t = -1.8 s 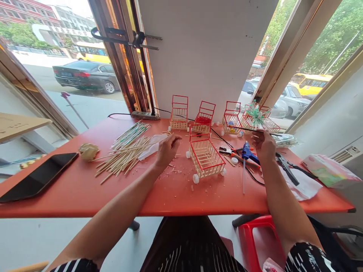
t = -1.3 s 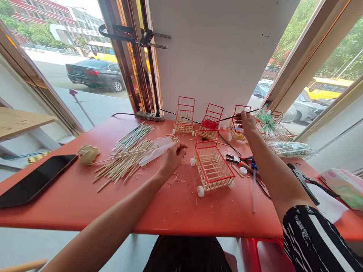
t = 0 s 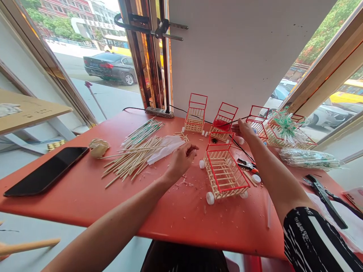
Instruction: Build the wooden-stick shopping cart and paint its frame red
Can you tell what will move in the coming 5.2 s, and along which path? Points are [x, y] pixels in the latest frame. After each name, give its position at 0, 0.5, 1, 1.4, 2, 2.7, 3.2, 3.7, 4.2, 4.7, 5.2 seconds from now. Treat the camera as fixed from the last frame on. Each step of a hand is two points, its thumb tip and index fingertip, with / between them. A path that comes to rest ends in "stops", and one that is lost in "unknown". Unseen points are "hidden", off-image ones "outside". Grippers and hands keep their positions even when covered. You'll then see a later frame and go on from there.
black power cord: [237, 121] [242, 149] stops
wooden-stick cart with red frame: [224, 172] [224, 172] [224, 172] [224, 172] [224, 172] [224, 172] [225, 173] [224, 174] [222, 173] [220, 168] [216, 164]
left hand: [193, 152]/[198, 151] [193, 153]/[198, 151] [191, 151]/[195, 149] [194, 154]/[196, 152] [203, 165]/[203, 157] [201, 166]/[204, 159] [202, 159]/[204, 159] [202, 156]/[202, 158] [201, 154]/[201, 155] [198, 151]/[198, 151] [195, 149]/[196, 149]
right hand: [237, 117]/[233, 125] [252, 126]/[246, 135] [273, 143]/[259, 156] [265, 148]/[257, 162] [249, 178]/[242, 174] [245, 197]/[229, 181] [245, 195]/[232, 185] [245, 195]/[234, 186] [243, 191]/[234, 184] [242, 186]/[232, 177] [235, 180]/[228, 173]

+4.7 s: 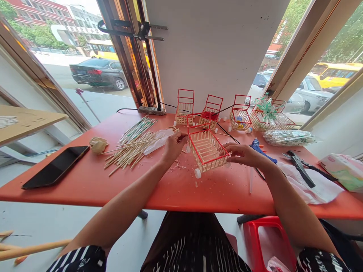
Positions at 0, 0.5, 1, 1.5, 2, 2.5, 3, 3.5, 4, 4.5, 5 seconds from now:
wooden-stick cart with red frame: [207, 149] [204, 147] [203, 145] [206, 141] [205, 141] [205, 140] [206, 137] [203, 111] [187, 97] [182, 98] [183, 98]
left hand: [188, 137]/[188, 139] [186, 137]/[187, 137] [185, 138]/[189, 135] [184, 141]/[188, 136] [185, 143]/[190, 141] [186, 143]/[191, 142] [188, 146]/[194, 144] [184, 139]/[189, 137] [186, 140]/[192, 139] stops
right hand: [225, 160]/[219, 156] [221, 158]/[216, 154] [219, 153]/[215, 151] [219, 151]/[217, 148] [217, 153]/[218, 152] [217, 151]/[218, 149] [218, 150]/[220, 147] [215, 126]/[217, 121] [196, 107]/[199, 104] [191, 109]/[193, 106] [194, 110]/[194, 107]

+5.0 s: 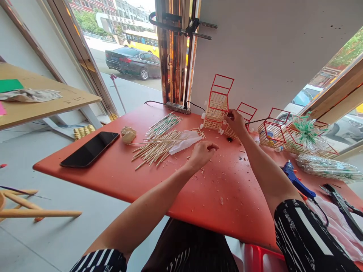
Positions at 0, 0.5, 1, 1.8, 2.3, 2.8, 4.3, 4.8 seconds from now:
left hand: [212, 150]/[219, 149] [212, 150]/[219, 149] [212, 150]/[219, 149] [218, 153]/[222, 154] [178, 135]/[183, 131] [163, 140]/[163, 145] [248, 170]/[240, 171] [246, 168]/[240, 172]
right hand: [224, 117]/[225, 114] [223, 119]/[224, 116] [223, 120]/[223, 116] [226, 164]/[237, 174] [228, 166]/[240, 175] [229, 164]/[242, 173] [236, 155]/[236, 159] [244, 150]/[241, 155]

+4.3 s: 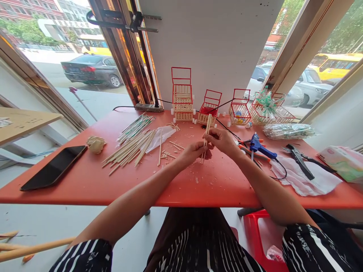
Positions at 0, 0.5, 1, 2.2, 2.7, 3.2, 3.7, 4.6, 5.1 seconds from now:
small bunch of wooden sticks: [206, 138] [209, 137] [208, 136] [209, 138] [205, 147] [205, 131] [196, 140] [199, 137] [201, 145]
left hand: [212, 146]/[211, 150] [211, 145]/[210, 150] [203, 146]/[205, 151] [197, 146]/[197, 152] [191, 147]/[195, 152] [189, 130]/[190, 127] [202, 137]/[199, 142] [204, 139]/[198, 148] [210, 148]/[204, 152]
right hand: [200, 136]/[205, 140] [205, 129]/[209, 135] [219, 118]/[217, 123] [223, 124]/[217, 123] [211, 148]/[212, 152] [205, 138]/[206, 143] [193, 147]/[198, 151] [196, 148]/[194, 149] [202, 140]/[200, 140]

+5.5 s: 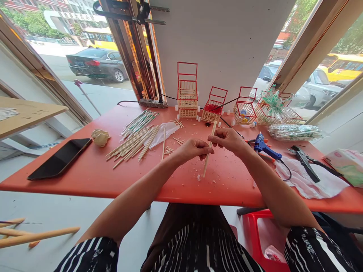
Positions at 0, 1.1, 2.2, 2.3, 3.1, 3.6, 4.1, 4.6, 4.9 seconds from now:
small bunch of wooden sticks: [209, 148] [205, 140] [201, 143] [201, 144] [201, 144] [200, 144] [199, 138] [198, 136] [197, 139]
black cutting pliers: [306, 163] [306, 163] [306, 163] [306, 163] [339, 149] outside [243, 123] [226, 141] [226, 144]
left hand: [218, 152]/[213, 155] [205, 142]/[205, 145] [197, 145]/[196, 149] [197, 146]/[196, 149] [196, 146]/[196, 148] [196, 145]/[196, 148] [195, 141]/[196, 144] [195, 139]/[195, 143] [192, 141]/[194, 144]
right hand: [204, 138]/[213, 143] [205, 133]/[208, 139] [316, 158]/[313, 160] [317, 163]/[315, 165] unknown

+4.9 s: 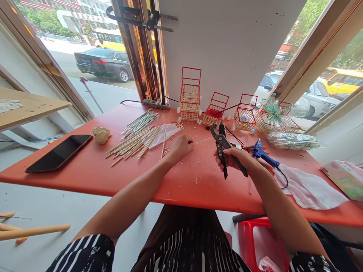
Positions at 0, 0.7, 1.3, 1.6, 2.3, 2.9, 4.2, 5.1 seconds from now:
small bunch of wooden sticks: [197, 142] [196, 142] [201, 140] [203, 139] [206, 137] [205, 139] stops
black cutting pliers: [225, 149] [217, 150] [214, 149] [218, 146] [224, 142] [218, 145] [217, 145] [215, 146]
left hand: [192, 143]/[193, 147] [203, 137]/[202, 142] [208, 140]/[202, 145] [198, 127]/[201, 139] [204, 133]/[203, 143] [207, 142]/[207, 145] [202, 130]/[204, 144] [206, 142]/[205, 145]
right hand: [222, 152]/[216, 154] [212, 156]/[210, 158] [211, 154]/[215, 160] [214, 150]/[219, 156] [219, 146]/[223, 153] [215, 149]/[222, 156] [212, 148]/[220, 160] [210, 149]/[220, 160]

